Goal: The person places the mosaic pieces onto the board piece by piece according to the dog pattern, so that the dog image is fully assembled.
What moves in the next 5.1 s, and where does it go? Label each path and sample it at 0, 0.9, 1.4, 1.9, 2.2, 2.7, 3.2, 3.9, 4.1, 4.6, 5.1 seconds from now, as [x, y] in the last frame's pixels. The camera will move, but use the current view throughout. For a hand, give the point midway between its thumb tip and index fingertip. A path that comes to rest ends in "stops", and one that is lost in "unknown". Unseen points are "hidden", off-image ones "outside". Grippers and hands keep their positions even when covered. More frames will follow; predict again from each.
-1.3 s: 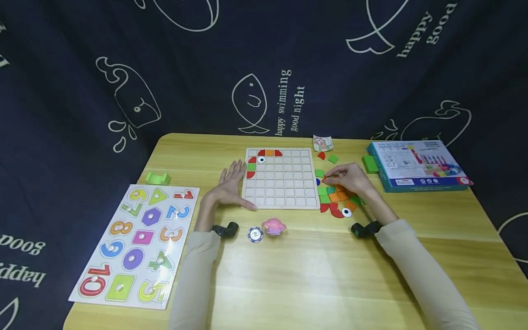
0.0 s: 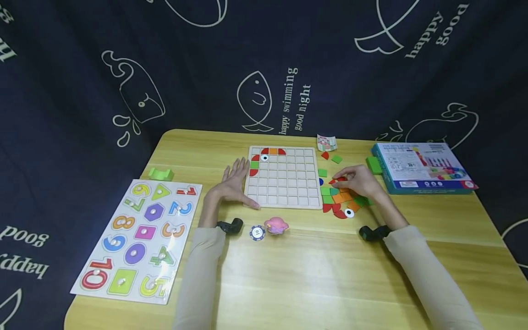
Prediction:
red triangle tile: [341, 179] [272, 159] stops
white eye tile: [349, 213] [349, 213] [349, 213] [349, 213] [349, 213] [349, 213] [346, 207] [344, 191] [306, 170] [282, 159] [282, 159]
right hand: [339, 182] [277, 159] [278, 159] [317, 158] [348, 176] [354, 214] [350, 209] [344, 191] [312, 172] [286, 159] [288, 158]

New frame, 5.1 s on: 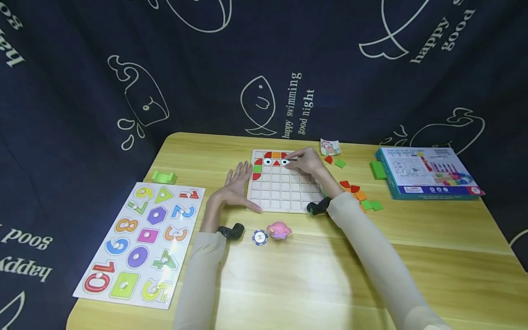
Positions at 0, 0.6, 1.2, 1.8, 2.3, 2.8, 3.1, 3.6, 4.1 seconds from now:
red quarter-circle tile: [328, 159] [328, 159] [328, 159] [329, 158] [299, 160] [294, 162] [293, 163] hidden hidden
right hand: [291, 162] [350, 176] [346, 176] [333, 159] [303, 161] [300, 162] [297, 161] [290, 163] [289, 162]

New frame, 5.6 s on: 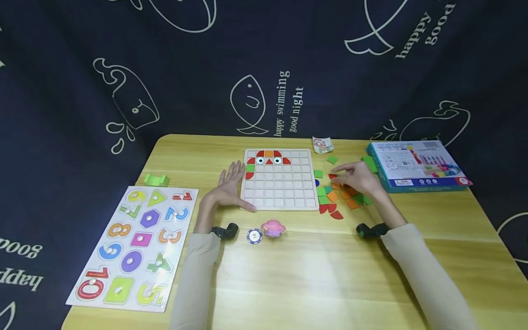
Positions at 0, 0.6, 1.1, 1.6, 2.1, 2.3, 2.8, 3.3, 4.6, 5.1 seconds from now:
green square tile: [332, 159] [332, 159] [332, 159] [331, 163] [297, 167] [290, 167] stops
red quarter-circle tile: [332, 177] [332, 177] [332, 177] [332, 177] [332, 177] [332, 177] [332, 177] [332, 177] [326, 171] [261, 167]
right hand: [335, 175] [344, 187] [334, 170] [338, 163] [302, 167] [296, 167] [292, 168] [333, 173] [329, 171] [268, 167]

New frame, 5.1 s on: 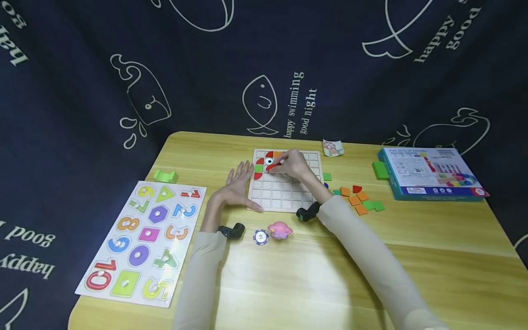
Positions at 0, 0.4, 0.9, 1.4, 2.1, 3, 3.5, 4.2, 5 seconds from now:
red quarter-circle tile: [356, 189] [356, 189] [356, 189] [356, 189] [356, 189] [352, 183] [274, 177] [269, 177] [269, 176]
right hand: [277, 168] [276, 169] [273, 168] [279, 167] [358, 187] [355, 183] [281, 178] [273, 178] [272, 177]

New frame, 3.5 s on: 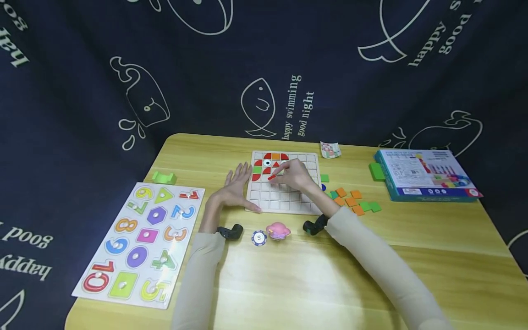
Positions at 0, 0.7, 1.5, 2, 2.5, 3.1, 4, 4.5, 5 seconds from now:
right hand: [279, 179] [271, 179] [270, 177] [282, 177] [346, 188] [346, 219] [341, 217] [345, 215] [350, 215]

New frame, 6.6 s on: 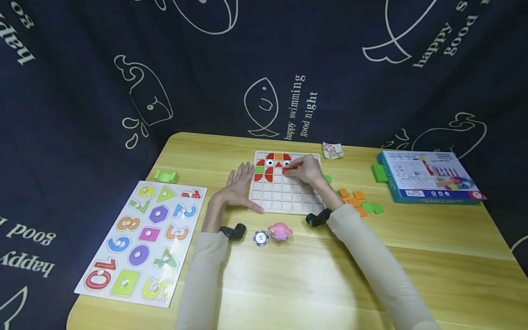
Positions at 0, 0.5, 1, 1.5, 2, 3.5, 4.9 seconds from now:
orange square tile: hidden hidden hidden hidden [344, 202] [298, 178] [277, 178]
right hand: [290, 171] [289, 171] [289, 171] [305, 173] [348, 205] [306, 180] [349, 185]

